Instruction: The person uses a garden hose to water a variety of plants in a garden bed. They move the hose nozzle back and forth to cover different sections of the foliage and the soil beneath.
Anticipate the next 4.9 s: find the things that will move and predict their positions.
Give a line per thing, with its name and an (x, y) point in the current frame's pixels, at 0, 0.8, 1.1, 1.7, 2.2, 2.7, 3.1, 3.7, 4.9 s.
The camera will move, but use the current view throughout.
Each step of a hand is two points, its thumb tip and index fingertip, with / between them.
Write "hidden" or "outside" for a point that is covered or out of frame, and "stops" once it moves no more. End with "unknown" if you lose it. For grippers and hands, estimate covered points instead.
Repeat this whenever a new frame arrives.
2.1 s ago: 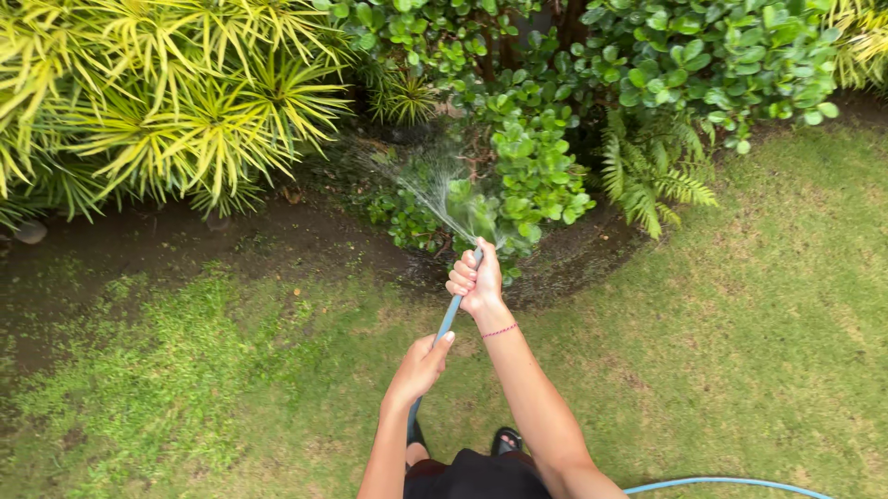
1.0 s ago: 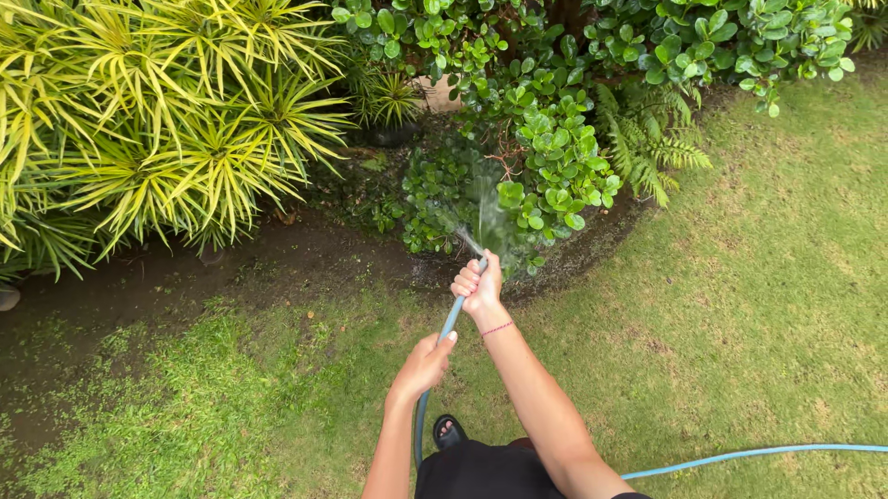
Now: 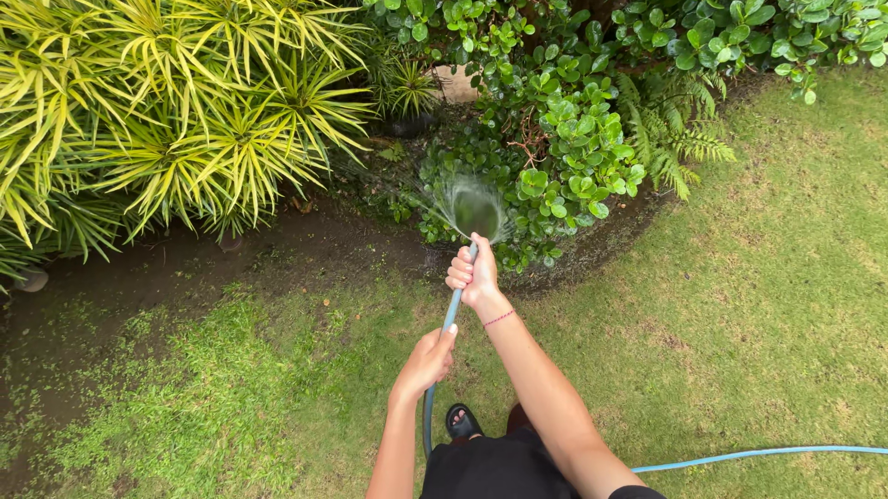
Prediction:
light blue garden hose: (452, 308) (446, 299) (451, 278) (453, 252) (459, 243) (461, 234) (451, 230) (395, 204) (383, 202)
left hand: (453, 326)/(448, 349) (448, 319)/(445, 338) (454, 299)/(452, 319) (459, 273)/(457, 295) (464, 266)/(461, 290) (467, 251)/(461, 273) (456, 244)/(452, 271) (402, 222)/(394, 245) (392, 220)/(385, 236)
right hand: (475, 233)/(473, 261) (473, 227)/(470, 254) (468, 200)/(465, 229) (463, 166)/(462, 201) (472, 159)/(472, 194) (484, 144)/(479, 181) (467, 142)/(464, 178) (407, 118)/(407, 151) (409, 125)/(399, 155)

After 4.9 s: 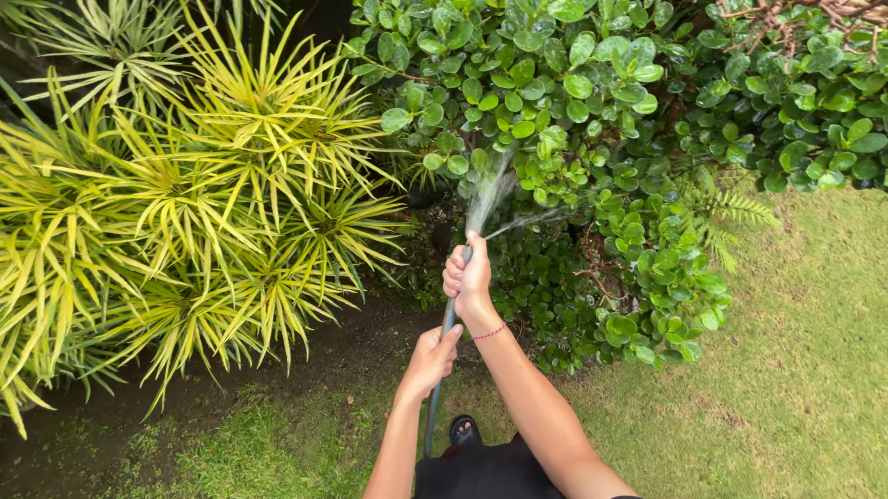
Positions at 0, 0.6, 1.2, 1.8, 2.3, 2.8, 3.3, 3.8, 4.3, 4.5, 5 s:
light blue garden hose: (450, 313) (490, 306) (513, 308) (538, 279) (561, 248) (540, 255) (542, 259) (561, 258) (560, 248) (552, 246) (532, 256)
left hand: (458, 328)/(451, 346) (497, 319)/(486, 338) (519, 323)/(510, 341) (546, 292)/(538, 314) (556, 280)/(563, 291) (530, 299)/(535, 326) (532, 304)/(535, 329) (546, 304)/(549, 330) (547, 294)/(547, 319) (539, 289)/(544, 313) (525, 296)/(537, 314)
right hand: (474, 232)/(466, 266) (512, 224)/(506, 257) (542, 225)/(534, 261) (571, 172)/(565, 220) (592, 100)/(602, 163) (550, 97)/(567, 157) (557, 98)/(570, 161) (603, 99)/(602, 162) (599, 85)/(600, 150) (584, 84)/(589, 151) (544, 97)/(558, 162)

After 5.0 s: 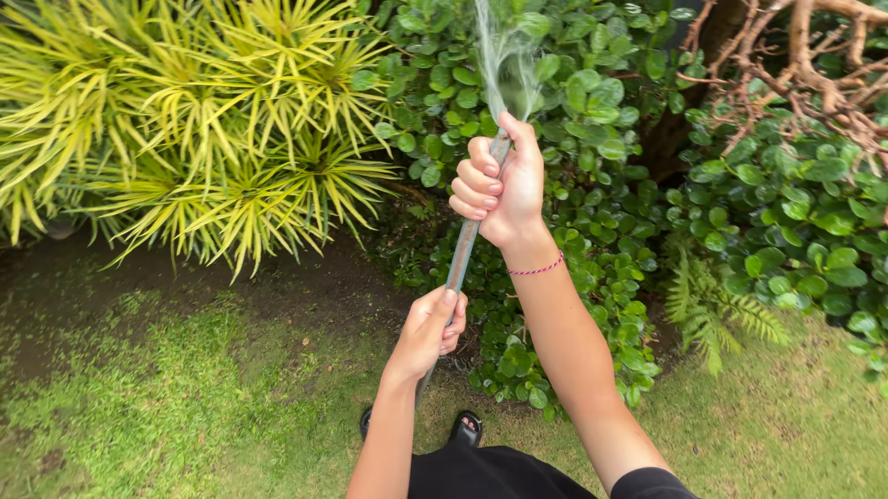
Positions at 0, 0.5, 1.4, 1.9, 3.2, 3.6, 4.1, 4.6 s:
light blue garden hose: (462, 254) (434, 267) (406, 293) (406, 291) (423, 300) stops
left hand: (451, 292)/(459, 315) (431, 310)/(440, 325) (392, 320)/(404, 330) (391, 316)/(402, 324) (414, 321)/(411, 333) (408, 309)/(419, 325) stops
right hand: (509, 111)/(504, 173) (468, 140)/(471, 185) (457, 216)/(456, 244) (478, 231)/(457, 231) (468, 250)/(455, 262) stops

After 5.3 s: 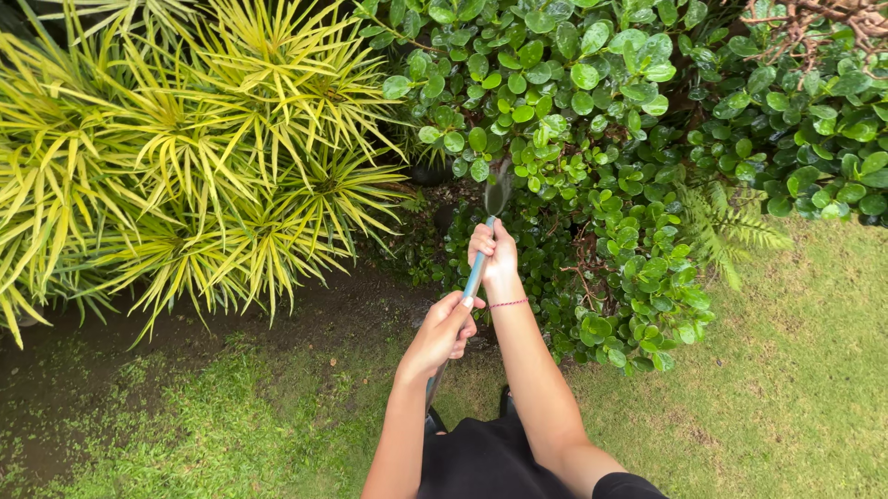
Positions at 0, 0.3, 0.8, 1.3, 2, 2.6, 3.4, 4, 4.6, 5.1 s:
light blue garden hose: (475, 277) (476, 278) (462, 275) (446, 271) (437, 274) (434, 274) (438, 280) (449, 287) (469, 291) (470, 292)
left hand: (469, 299)/(482, 308) (470, 300)/(483, 309) (459, 299)/(471, 307) (445, 297)/(457, 305) (438, 300)/(451, 307) (437, 300)/(450, 306) (440, 308)/(453, 311) (444, 312)/(460, 316) (464, 315)/(479, 320) (466, 316)/(481, 320)
right hand: (499, 218)/(491, 232) (500, 222)/(493, 236) (481, 219)/(477, 235) (452, 204)/(450, 223) (437, 211)/(436, 225) (431, 206)/(430, 219) (431, 205)/(430, 213) (455, 234)/(454, 247) (485, 237)/(480, 248) (486, 238)/(481, 246)

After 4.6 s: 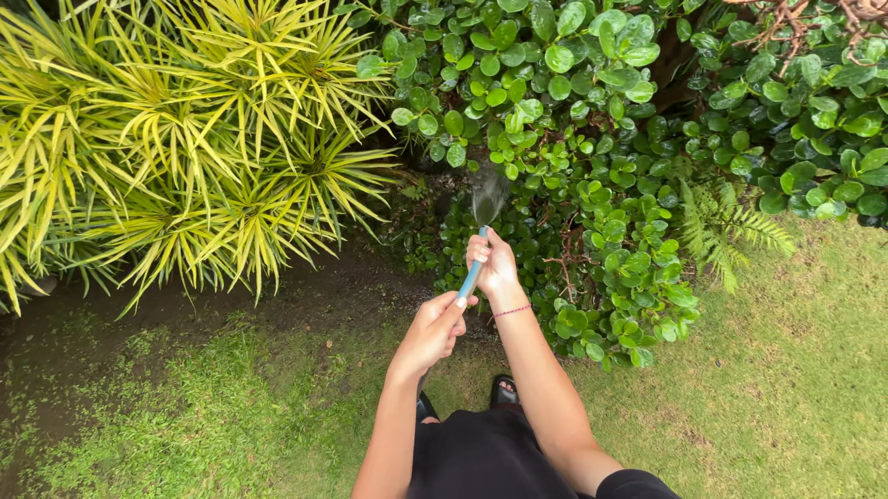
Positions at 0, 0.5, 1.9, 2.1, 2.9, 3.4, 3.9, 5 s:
light blue garden hose: (470, 279) (471, 279) (467, 284) (464, 282) (447, 280) (436, 288) (429, 286) (424, 248)
left hand: (462, 299)/(477, 305) (464, 300)/(479, 306) (458, 303)/(472, 305) (456, 303)/(470, 304) (438, 304)/(453, 304) (428, 312)/(442, 310) (424, 315)/(439, 312) (424, 270)/(432, 296)
right hand: (490, 227)/(485, 238) (491, 228)/(485, 236) (494, 228)/(486, 243) (493, 223)/(484, 237) (469, 224)/(462, 237) (455, 228)/(448, 242) (448, 214)/(442, 229) (428, 164)/(423, 169)

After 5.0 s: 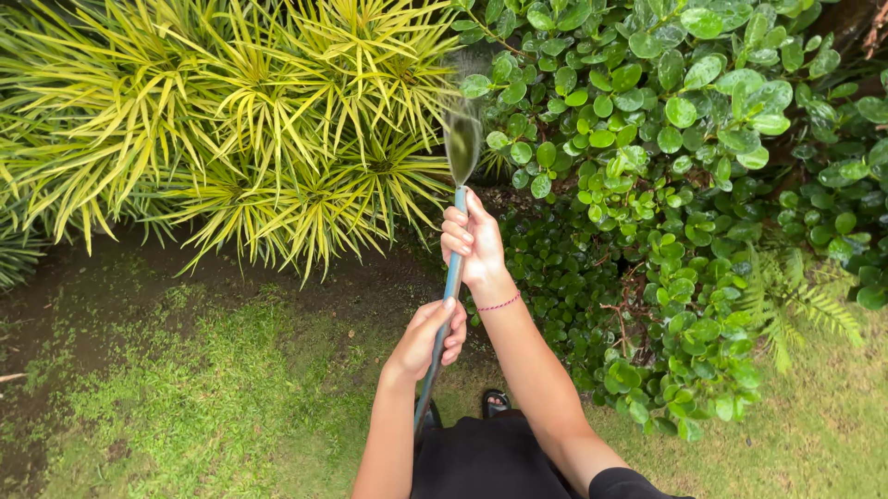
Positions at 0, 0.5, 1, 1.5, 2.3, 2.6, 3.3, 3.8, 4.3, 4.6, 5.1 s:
light blue garden hose: (454, 276) (464, 280) (468, 292) (461, 315) (448, 332) (451, 333) (456, 333) (465, 327) (473, 321) stops
left hand: (449, 298)/(452, 325) (464, 303)/(463, 340) (469, 315)/(470, 346) (461, 339)/(462, 367) (447, 358)/(447, 385) (450, 358)/(453, 384) (456, 359)/(460, 386) (467, 354)/(471, 378) (476, 346)/(481, 366) (471, 349)/(477, 364) (476, 352)/(474, 357)
right hand: (473, 193)/(467, 198) (475, 195)/(472, 203) (476, 213)/(475, 237) (469, 244)/(469, 266) (458, 274)/(454, 277) (463, 272)/(458, 275) (461, 272)/(459, 272) (472, 260)/(470, 263) (480, 255)/(480, 273) stops

